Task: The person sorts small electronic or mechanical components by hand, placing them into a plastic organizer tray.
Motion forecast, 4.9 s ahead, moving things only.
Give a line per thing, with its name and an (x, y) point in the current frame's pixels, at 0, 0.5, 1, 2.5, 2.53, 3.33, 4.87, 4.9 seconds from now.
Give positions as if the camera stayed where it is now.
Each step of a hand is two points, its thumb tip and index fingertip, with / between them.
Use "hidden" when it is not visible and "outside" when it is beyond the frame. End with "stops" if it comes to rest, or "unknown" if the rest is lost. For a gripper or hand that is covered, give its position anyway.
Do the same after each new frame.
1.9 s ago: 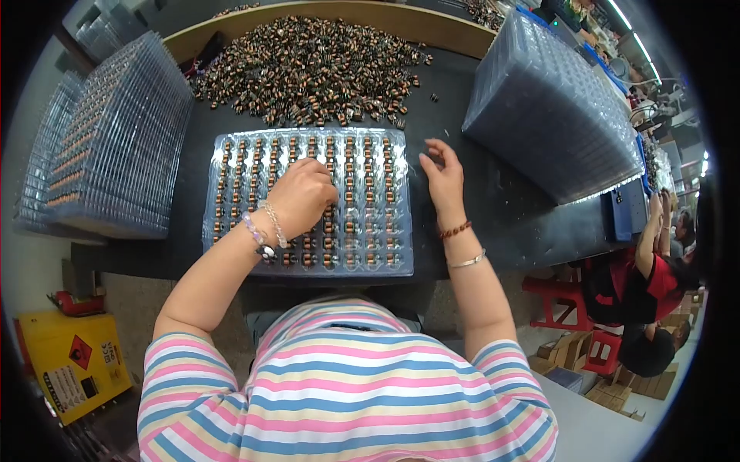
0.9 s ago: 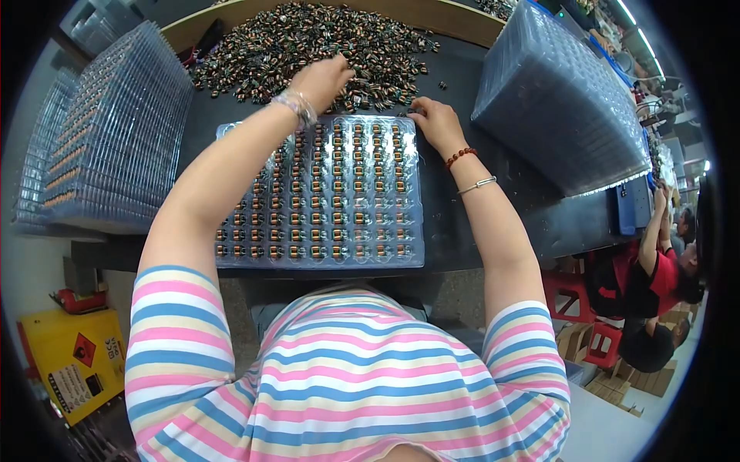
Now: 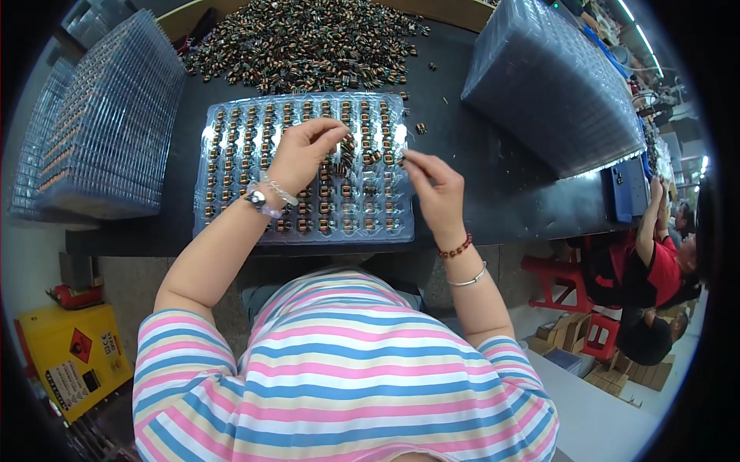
small bunch of copper coils: (345, 156) (342, 157) (344, 158) (344, 160) (344, 159) (350, 196) (342, 169) (342, 169)
single copper coil: (421, 128) (421, 128) (421, 128) (418, 137) (420, 138) (389, 198) hidden hidden
left hand: (342, 133)/(346, 135) (331, 148)/(339, 138) (334, 154)/(342, 138) (342, 147)/(353, 142) (343, 146)/(353, 139) (350, 215)/(358, 205) (341, 180)/(347, 161) (340, 178)/(345, 159)
right hand: (408, 166)/(405, 150) (395, 174)/(401, 159) (381, 162)/(379, 148) (421, 145)/(418, 136) (422, 144)/(419, 136) (398, 211)/(392, 201) (389, 214)/(377, 202) (389, 214)/(376, 203)

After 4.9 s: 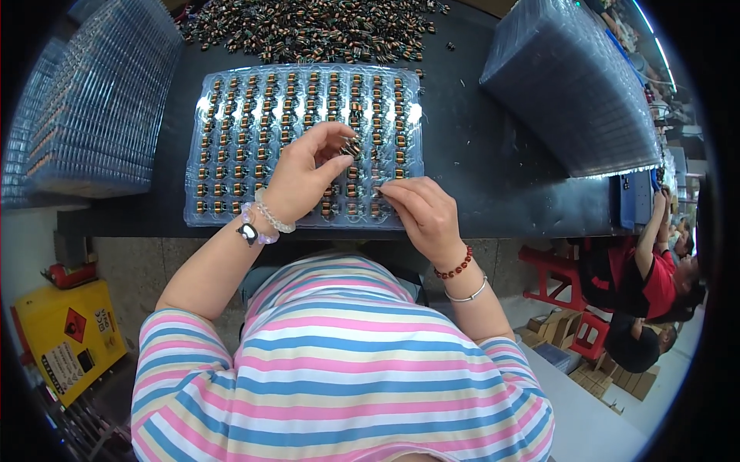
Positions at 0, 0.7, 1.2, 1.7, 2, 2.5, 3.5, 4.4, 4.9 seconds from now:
small bunch of copper coils: (350, 148) (346, 179) hidden hidden hidden hidden hidden hidden hidden
left hand: (347, 158)/(354, 137) (347, 189)/(355, 174) (345, 224)/(353, 218) (354, 151)/(373, 137) (370, 147)/(375, 140) (383, 174)/(385, 166) (345, 52)/(347, 48) (361, 44)/(362, 37) (373, 217)/(380, 207)
right hand: (398, 200)/(385, 187) (398, 167)/(389, 153) (392, 167)/(390, 156) (368, 113)/(361, 96) (415, 141)/(414, 126) (416, 203)/(413, 189) (416, 198)/(428, 182) (429, 186)/(432, 174) (428, 184)/(431, 173)

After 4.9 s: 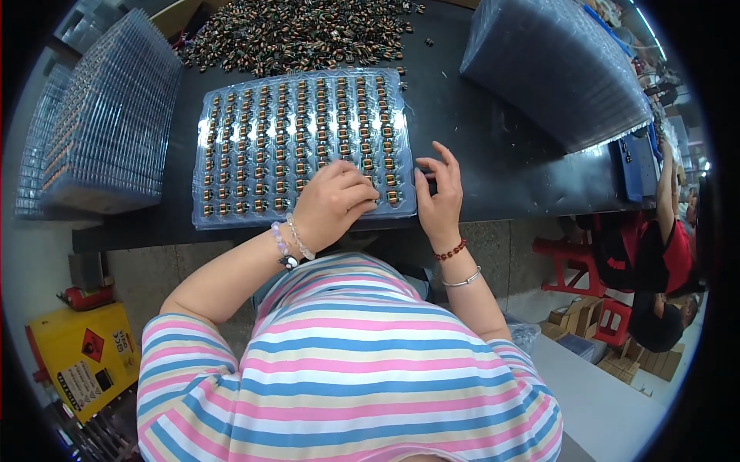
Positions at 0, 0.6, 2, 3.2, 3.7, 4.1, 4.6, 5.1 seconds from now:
clear plastic tray filled with rows of coils: (302, 146) (302, 146) (309, 149) (115, 59) (101, 104) (49, 151) (78, 108) (73, 95)
left hand: (368, 207)/(374, 196) (356, 218)/(368, 201) (218, 143)/(225, 160) (18, 196)/(26, 179) (43, 214)/(50, 210) (75, 215)/(65, 174) (79, 163)/(67, 138) (71, 185)/(57, 159)
right hand: (421, 172)/(422, 161) (421, 160)/(419, 147) (400, 142)/(411, 161) outside (124, 6)/outside unknown

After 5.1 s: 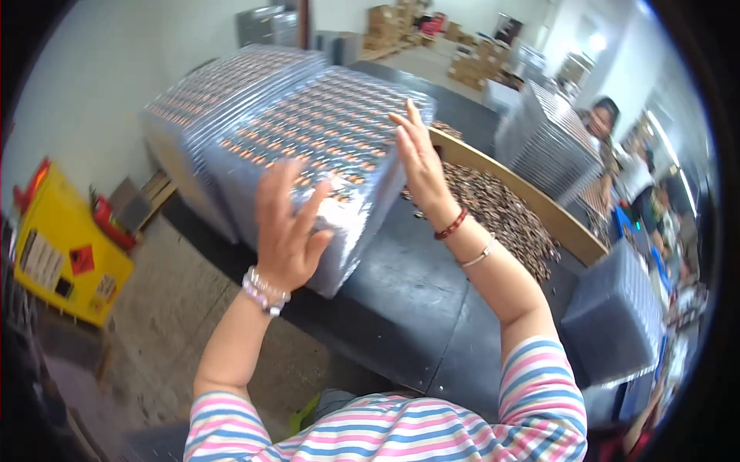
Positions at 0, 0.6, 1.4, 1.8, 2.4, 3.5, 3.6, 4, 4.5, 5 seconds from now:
clear plastic organizer tray: hidden (649, 313) (649, 313) (650, 312) (652, 310) (621, 337) (575, 375) (468, 365) (476, 354) (476, 354)
left hand: (330, 236)/(321, 181) (436, 378)/(460, 362) (431, 363)/(452, 348) (435, 367)/(458, 353) (435, 367)/(460, 357) (436, 338)/(450, 325) (426, 290)/(423, 272) (439, 341)/(450, 321) (457, 228)/(440, 220) (490, 250)/(482, 241)
right hand: (396, 136)/(390, 115) (564, 459)/(582, 451) (606, 446)/(614, 440) (643, 327)/(646, 331) (649, 329)/(648, 330) (681, 293)/(697, 273) (646, 325)/(647, 312) (522, 313)/(523, 312) (545, 288)/(551, 291) (515, 261)/(512, 258)

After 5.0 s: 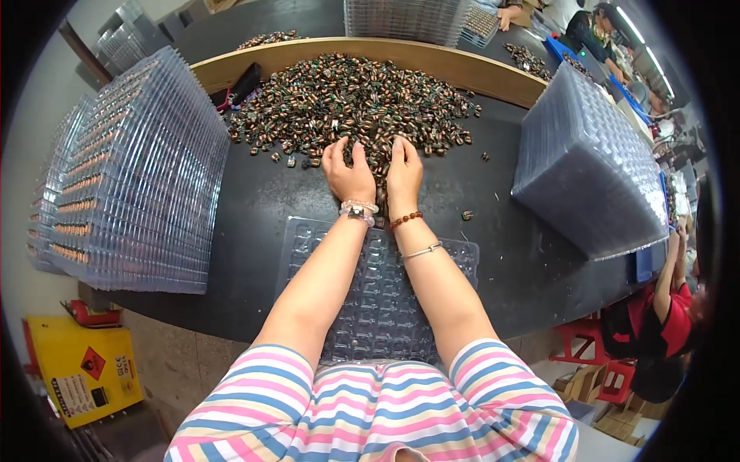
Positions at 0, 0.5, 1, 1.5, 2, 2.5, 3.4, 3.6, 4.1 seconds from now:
double handful of copper coils: (378, 164) (388, 177) (380, 262) (373, 285) (385, 282) (385, 282) (385, 282) (377, 275) (380, 275)
handful of copper coils: hidden hidden hidden hidden (387, 167) (380, 153) (389, 243) (379, 258) (381, 266)
left hand: (356, 144)/(344, 139) (375, 147)/(374, 146) (358, 235)/(355, 231) (332, 295)/(333, 280) (339, 143)/(304, 130) (365, 129)/(347, 119) (374, 214)/(379, 205) (343, 263)/(349, 252) (322, 298)/(327, 278)
right hand: (398, 141)/(397, 137) (402, 153)/(401, 148) (407, 237)/(406, 223) (422, 309)/(423, 287) (444, 147)/(460, 126) (399, 128)/(406, 130) (412, 219)/(405, 223) (415, 273)/(420, 264) (456, 283)/(464, 262)

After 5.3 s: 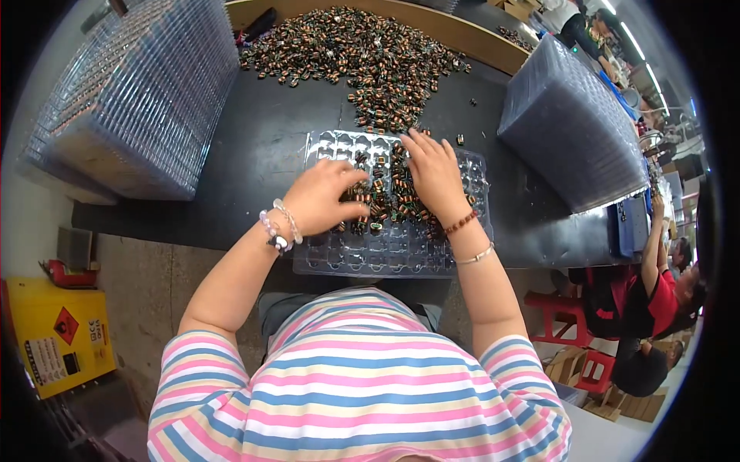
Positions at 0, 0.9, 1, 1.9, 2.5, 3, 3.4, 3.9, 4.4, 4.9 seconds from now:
left hand: (360, 201)/(363, 177) (343, 168)/(347, 156) (341, 164)/(346, 154) (357, 150)/(358, 144) (358, 161)/(360, 151) (340, 150)/(341, 147) (342, 155)/(342, 150) (322, 145)/(315, 138) (321, 146)/(320, 143) (321, 146)/(322, 142)
right hand: (411, 160)/(405, 140) (400, 168)/(403, 161) (401, 168)/(405, 162) (398, 156)/(396, 151) (384, 140)/(387, 141) (380, 145)/(383, 146) (383, 156)/(385, 150) (377, 166)/(381, 157) (376, 174)/(378, 172) (365, 181)/(370, 178)

